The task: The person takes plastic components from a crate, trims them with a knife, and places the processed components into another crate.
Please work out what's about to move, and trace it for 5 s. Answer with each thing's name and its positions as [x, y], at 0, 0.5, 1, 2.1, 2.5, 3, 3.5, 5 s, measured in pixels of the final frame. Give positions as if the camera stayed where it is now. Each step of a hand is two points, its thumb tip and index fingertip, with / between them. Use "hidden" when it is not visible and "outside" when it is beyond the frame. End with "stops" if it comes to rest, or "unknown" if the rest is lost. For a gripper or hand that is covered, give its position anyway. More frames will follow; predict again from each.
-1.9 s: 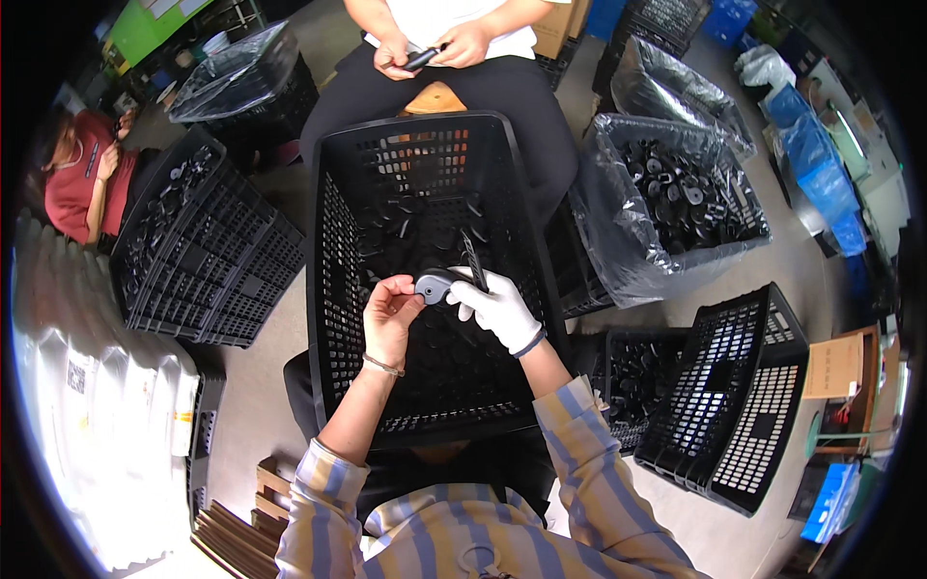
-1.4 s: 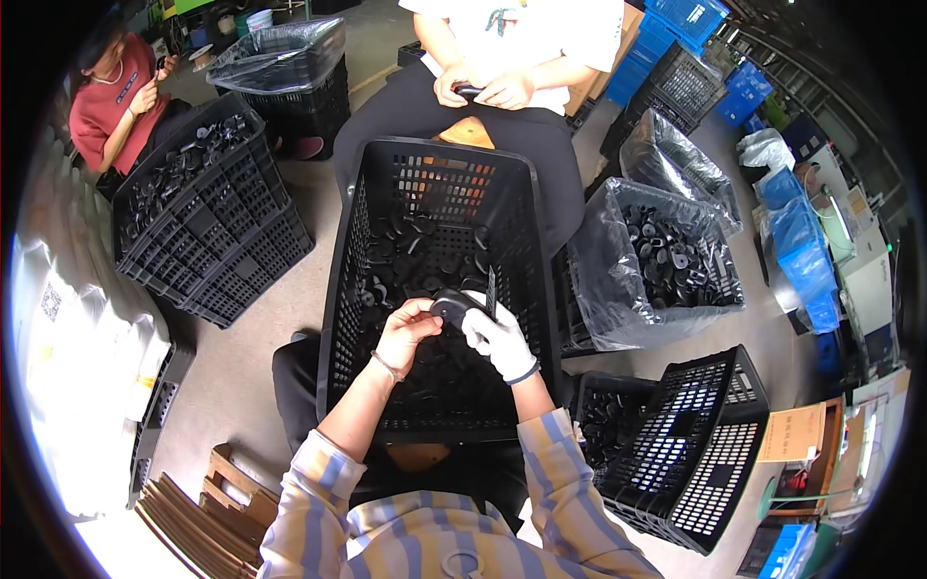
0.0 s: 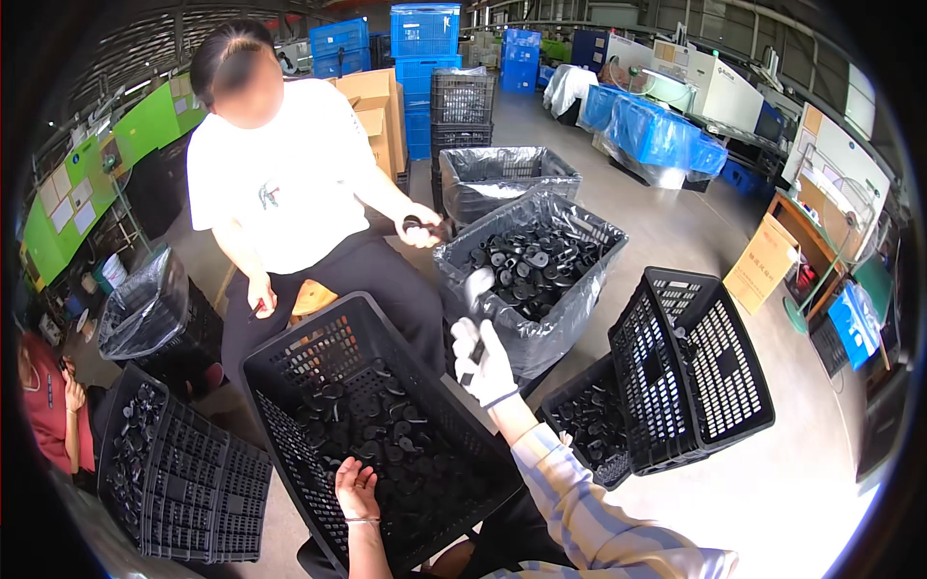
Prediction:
black utility knife: [477, 352] [438, 396] [404, 434] [394, 424] [390, 420] [400, 411] [398, 419] [394, 417]
left hand: [352, 465]/[349, 459] [414, 488]/[413, 484] [413, 519]/[403, 515] [407, 500]/[404, 501] [380, 465]/[365, 450] [381, 464]/[370, 456] [383, 462]/[373, 450] [385, 465]/[376, 470]
right hand: [479, 331]/[459, 331] [384, 432]/[372, 437] [392, 425]/[380, 431] [388, 418]/[382, 424] [388, 439]/[385, 440] [393, 431]/[389, 429] [397, 448]/[385, 434] [395, 436]/[390, 437]

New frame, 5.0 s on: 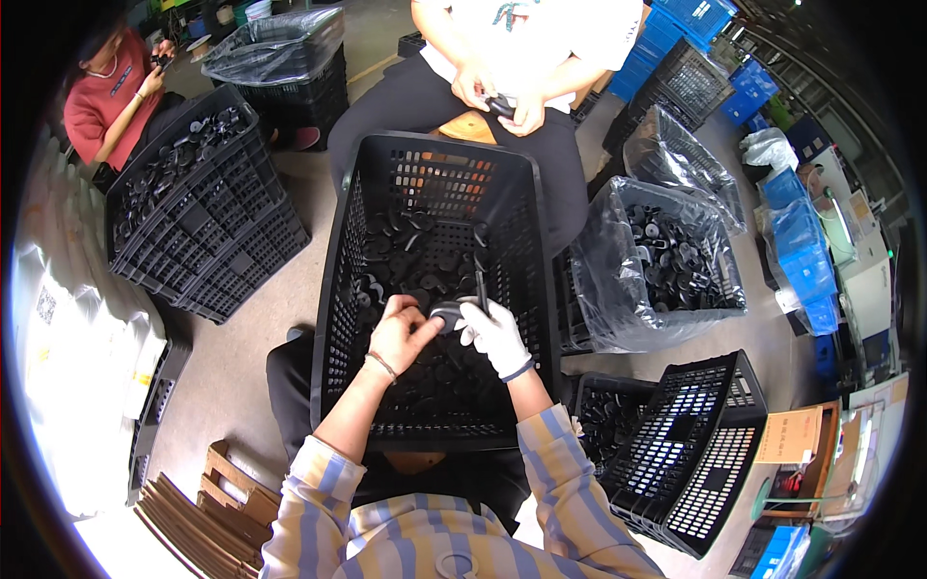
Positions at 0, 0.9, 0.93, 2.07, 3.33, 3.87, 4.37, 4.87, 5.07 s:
black utility knife: [481, 289] [486, 294] [483, 293] [640, 293] [466, 309] [486, 302] [479, 321] [488, 318] [488, 311]
black plastic caster part: hidden hidden hidden hidden [445, 344] [446, 336] [442, 317] [447, 315] [455, 312]
left hand: [434, 327]/[420, 325] [436, 324]/[432, 304] [436, 324]/[434, 306] [424, 374]/[423, 365] [438, 345]/[439, 328] [440, 348]/[443, 334] [419, 312]/[428, 311] [425, 318]/[435, 314] [437, 326]/[441, 319]
right hand: [469, 308]/[460, 305] [468, 316]/[468, 294] [466, 317]/[465, 297] [655, 276]/[643, 265] [457, 321]/[453, 325] [460, 313]/[462, 303] [462, 322]/[462, 312] [468, 320]/[470, 312] [454, 320]/[465, 298]

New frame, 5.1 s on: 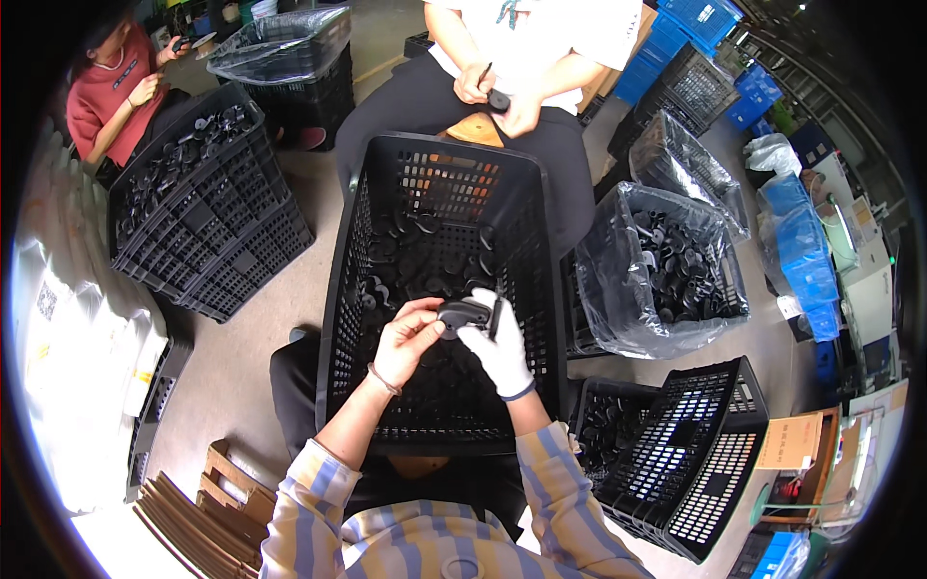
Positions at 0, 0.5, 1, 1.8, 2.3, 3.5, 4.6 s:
black utility knife: [495, 316] [484, 303] [506, 300] [581, 298] [533, 292] [475, 306] [478, 306]
left hand: [444, 330]/[449, 323] [452, 346]/[453, 334] [433, 326]/[440, 324] [438, 379]/[437, 378] [407, 376]/[406, 362] [426, 310]/[431, 319] [432, 315]/[443, 331]
right hand: [461, 324]/[473, 302] [457, 312]/[475, 298] [485, 306]/[473, 310] [600, 270]/[581, 260] [525, 286]/[508, 280] [452, 320]/[450, 305] [461, 306]/[459, 315]

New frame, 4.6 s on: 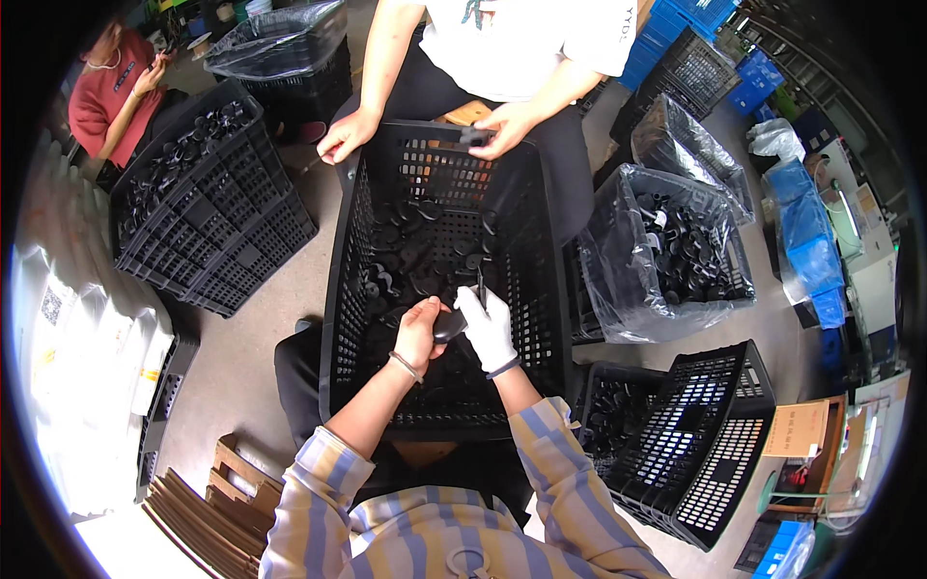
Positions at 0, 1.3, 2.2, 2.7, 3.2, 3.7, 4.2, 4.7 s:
black utility knife: [481, 289] [486, 288] [479, 271] [516, 281] [497, 283] [497, 288] [500, 294] [491, 295]
black plastic caster part: [449, 324] [441, 306] [454, 296] [459, 305] [449, 296] [455, 294] stops
left hand: [435, 300]/[447, 316] [443, 301]/[438, 292] [443, 310]/[444, 303] [449, 320]/[453, 315] [437, 309]/[431, 289] [442, 308]/[447, 295] [440, 307]/[449, 297] [418, 299]/[414, 280]
right hand: [464, 290]/[462, 300] [460, 293]/[466, 297] [451, 291]/[470, 280] [504, 271]/[488, 288] [474, 293]/[468, 295] [471, 296]/[468, 283] [480, 313]/[475, 299] [478, 303]/[474, 298]

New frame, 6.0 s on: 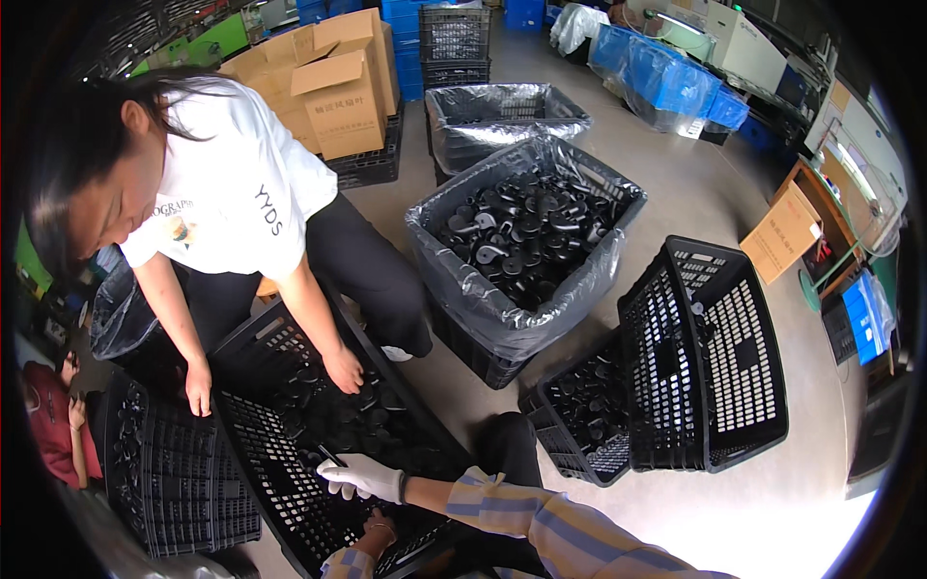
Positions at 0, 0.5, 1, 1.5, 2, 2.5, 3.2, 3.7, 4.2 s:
black utility knife: [333, 459] [384, 388] [521, 218] [514, 203] [448, 302] [352, 448] hidden hidden hidden
black plastic caster part: hidden hidden hidden hidden [424, 393] [361, 486] [345, 502] hidden hidden
left hand: [392, 534]/[384, 520] [406, 515]/[400, 510] [452, 554]/[437, 540] [449, 564]/[434, 548] [402, 494]/[427, 492] [338, 483]/[365, 476] [337, 486]/[338, 473] [333, 482]/[335, 474] [326, 486]/[335, 478]
right hand: [324, 470]/[323, 476] [377, 409]/[368, 402] [515, 231]/[524, 220] [511, 213]/[521, 206] [431, 390]/[421, 383] [358, 465]/[353, 465] [320, 493]/[319, 491] [326, 474]/[320, 472] [322, 473]/[315, 471]

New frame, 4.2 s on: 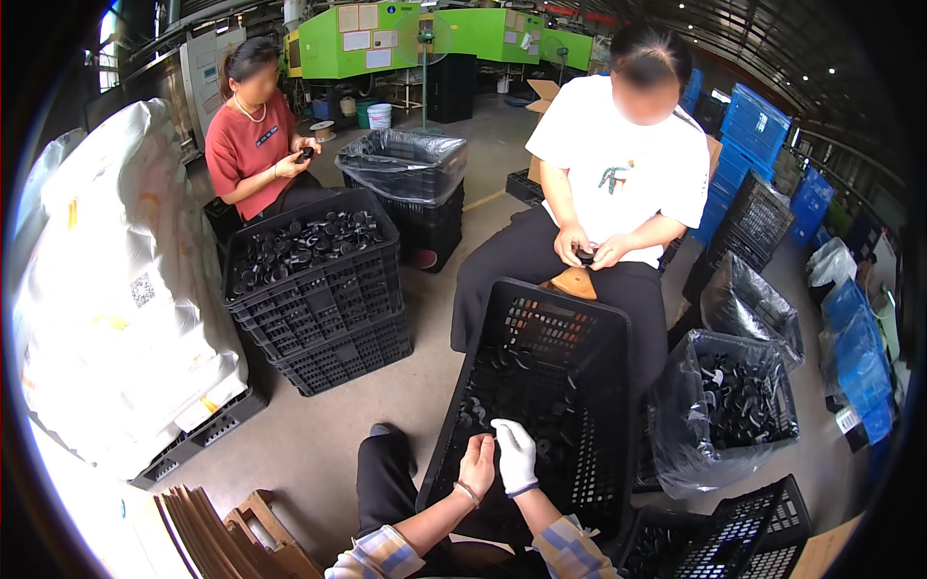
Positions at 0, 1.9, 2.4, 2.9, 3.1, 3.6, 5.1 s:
black plastic caster part: hidden hidden [509, 446] [522, 445] [524, 444] [696, 414] hidden
left hand: [486, 437]/[489, 438] [485, 436]/[492, 436] [492, 439]/[509, 448] [516, 457]/[511, 456] [511, 460]/[507, 450] [506, 460]/[507, 453] [508, 507]/[504, 505]
right hand: [503, 428]/[497, 422] [492, 446]/[498, 445] [528, 435]/[522, 431] [536, 426]/[521, 433] [549, 433]/[536, 430] [706, 429]/[683, 417] [600, 419]/[592, 424]

